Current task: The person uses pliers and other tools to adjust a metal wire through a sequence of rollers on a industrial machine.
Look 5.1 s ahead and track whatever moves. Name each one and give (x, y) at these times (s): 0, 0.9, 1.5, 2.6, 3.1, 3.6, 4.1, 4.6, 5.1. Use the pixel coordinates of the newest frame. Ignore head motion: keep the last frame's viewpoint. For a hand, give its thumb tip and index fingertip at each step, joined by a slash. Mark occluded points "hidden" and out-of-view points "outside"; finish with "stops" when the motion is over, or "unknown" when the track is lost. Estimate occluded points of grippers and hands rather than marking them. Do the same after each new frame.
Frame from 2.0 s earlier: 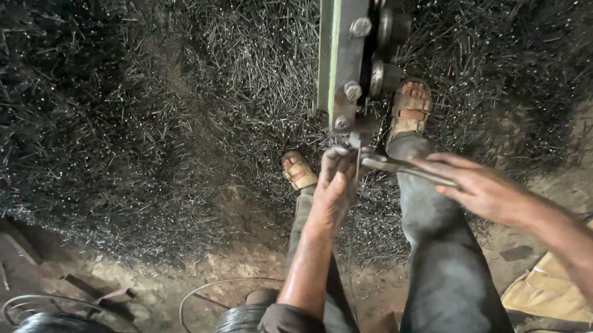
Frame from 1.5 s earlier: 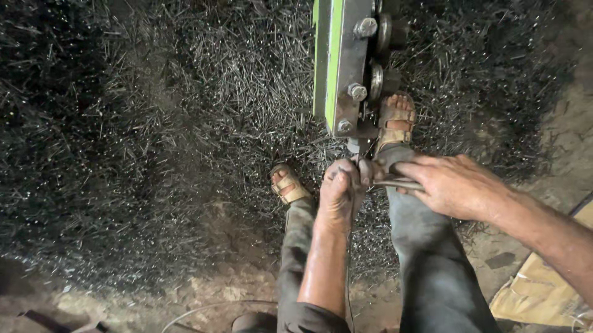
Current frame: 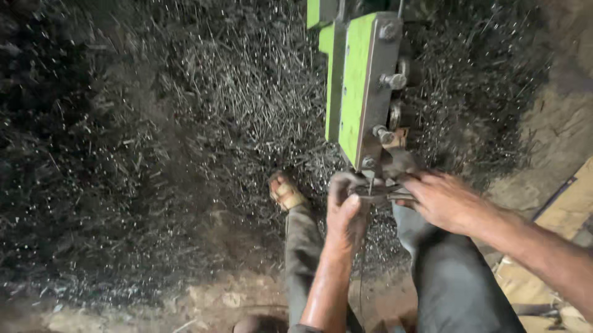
metal pliers: (384, 195) (382, 184) (392, 169) (382, 183) (384, 209) (389, 200) (400, 193) (401, 210) (418, 210)
thin metal wire: (369, 194) (354, 270) (362, 218) hidden (352, 274) (350, 210) (383, 174) (376, 202) (376, 206)
left hand: (355, 197)/(355, 180) (375, 181)/(364, 173) (376, 147)/(366, 135) (379, 152)/(383, 157) (367, 208)/(368, 191) (323, 207)/(345, 183) (368, 172)/(378, 192) (371, 196)/(380, 205) (335, 191)/(357, 172)
right hand: (399, 200)/(395, 179) (401, 197)/(401, 179) (415, 182)/(416, 178) (385, 199)/(391, 187) (399, 224)/(392, 196) (412, 215)/(405, 196) (414, 204)/(422, 195) (415, 217)/(416, 210) (427, 230)/(415, 233)

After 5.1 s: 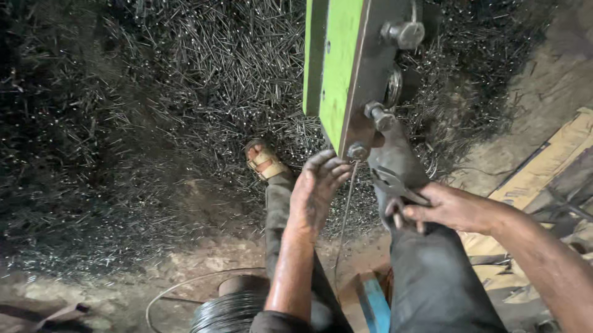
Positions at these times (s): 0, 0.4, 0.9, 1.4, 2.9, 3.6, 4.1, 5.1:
metal pliers: (397, 191) (383, 203) (406, 167) (400, 161) (393, 153) (363, 155) (359, 141) (581, 56)
thin metal wire: (351, 190) (350, 197) (353, 194) (349, 231) (348, 190) (330, 218) (326, 207) (319, 189)
left hand: (305, 174)/(332, 149) (346, 179)/(365, 168) (333, 183)/(360, 150) (356, 169)/(372, 147) (338, 132)/(351, 102) (318, 133)/(336, 115) (330, 116)/(344, 116) (516, 206)/(469, 110)
right hand: (404, 213)/(391, 215) (381, 229)/(375, 208) (417, 193)/(415, 160) (429, 185)/(429, 149) (412, 175)/(419, 154) (378, 173)/(379, 140) (347, 167)/(358, 147) (517, 109)/(512, 49)

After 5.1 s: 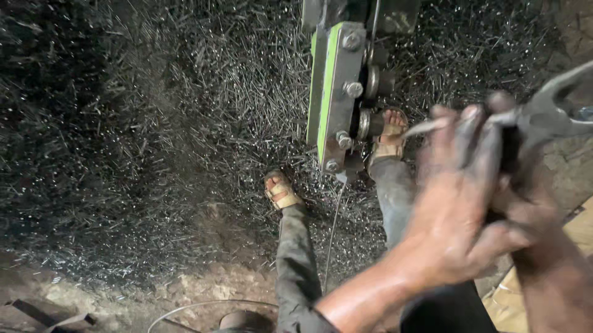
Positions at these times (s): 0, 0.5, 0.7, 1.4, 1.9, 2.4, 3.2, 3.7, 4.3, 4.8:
metal pliers: (542, 118) (412, 22) (405, 37) (416, 7) (404, 37) (454, 9) (385, 43) (394, 178) (371, 192) (363, 237)
thin metal wire: (335, 220) (335, 220) (335, 220) (335, 220) (335, 220) (335, 220) (335, 220) (335, 220) (353, 207) (358, 203)
left hand: (502, 238)/(461, 152) (390, 195)/(377, 167) (311, 140)/(301, 122) (378, 20)/outside (383, 35)/outside (373, 40)/outside (366, 47)/outside (301, 47)/(273, 28) (342, 161)/(351, 183) (341, 229)/(351, 234)
right hand: (496, 153)/(493, 108) (461, 40)/(453, 19) (453, 41)/(449, 30) (444, 44)/(446, 15) (416, 58)/(412, 56) (457, 34)/(470, 27) (407, 70)/(410, 55) (410, 200)/(401, 169) (388, 197)/(391, 191) (381, 252)/(383, 248)

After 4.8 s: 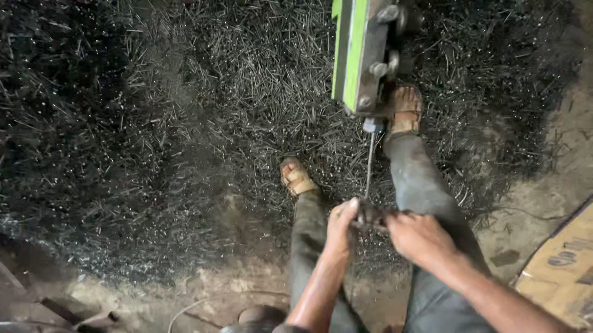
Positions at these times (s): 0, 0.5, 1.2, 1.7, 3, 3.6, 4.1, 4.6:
metal pliers: (374, 220) (351, 243) (371, 199) (387, 211) (381, 191) (429, 24) (422, 25) (420, 14)
thin metal wire: (368, 185) (343, 199) (363, 180) (360, 196) (348, 205) (331, 202) stops
left hand: (353, 212)/(363, 217) (298, 210)/(320, 190) (361, 194)/(360, 179) (358, 199)/(334, 157) (336, 182)/(306, 141) (432, 83)/(409, 50) (415, 33)/(418, 14) (415, 9)/(417, 9)
right hand: (393, 235)/(395, 231) (370, 238)/(368, 224) (387, 213)/(387, 190) (420, 213)/(414, 191) (408, 198)/(401, 173) (457, 57)/(450, 20) (483, 45)/(473, 26) (489, 33)/(463, 38)

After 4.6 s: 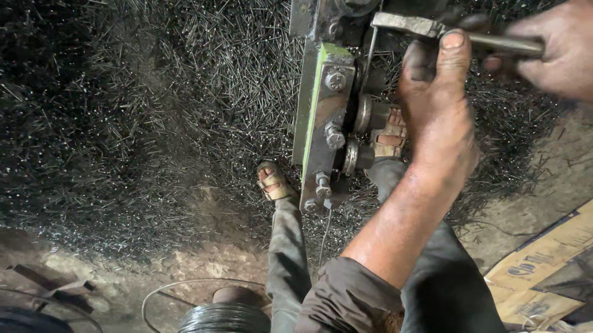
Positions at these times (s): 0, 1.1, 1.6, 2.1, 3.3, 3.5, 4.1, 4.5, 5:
metal pliers: (449, 34) (432, 57) (444, 58) (448, 49) (456, 56) (484, 44) (441, 56) (428, 59) (377, 225)
thin metal wire: (326, 236) (337, 234) (337, 235) (341, 228) (346, 222) (346, 219) (340, 220) (336, 213) (351, 216)
left hand: (455, 35)/(453, 33) (321, 293)/(331, 299) (326, 301)/(333, 309) (332, 265)/(333, 278) (336, 252)/(342, 266) (336, 249)/(345, 260) (335, 247)/(342, 257) (329, 237)/(338, 240) (327, 226)/(316, 182)
right hand: (519, 64)/(488, 65) (452, 100)/(457, 72) (470, 88)/(465, 84) (470, 90)/(475, 79) (465, 97)/(469, 55) (500, 80)/(489, 53) (500, 89)/(482, 45) (466, 106)/(456, 82) (406, 245)/(392, 209)

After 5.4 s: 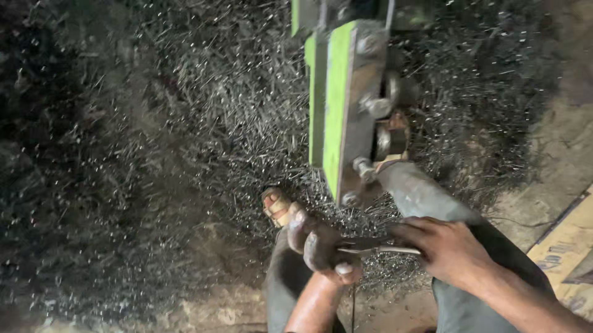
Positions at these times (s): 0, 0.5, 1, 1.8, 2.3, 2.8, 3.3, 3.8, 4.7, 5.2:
metal pliers: (375, 247) (372, 213) (364, 225) (366, 218) (362, 210) (363, 210) (428, 130) (394, 73) (417, 58) (464, 75)
thin metal wire: (356, 250) (352, 252) (350, 217) (390, 240) (397, 230) (391, 238) (499, 237) stops
left hand: (361, 269)/(333, 218) (347, 210)/(335, 193) (348, 212)/(353, 216) (393, 44)/outside (353, 22)/outside (357, 34)/outside outside (347, 28)/(326, 28) (421, 47)/(400, 21) (460, 75)/(465, 58)
right hand: (422, 248)/(394, 221) (402, 218)/(389, 199) (401, 231)/(389, 218) (392, 221)/(383, 203) (379, 217)/(381, 194) (384, 205)/(391, 199) (448, 153)/(449, 122) (455, 93)/(429, 45) (466, 87)/(432, 41) (528, 106)/(492, 42)

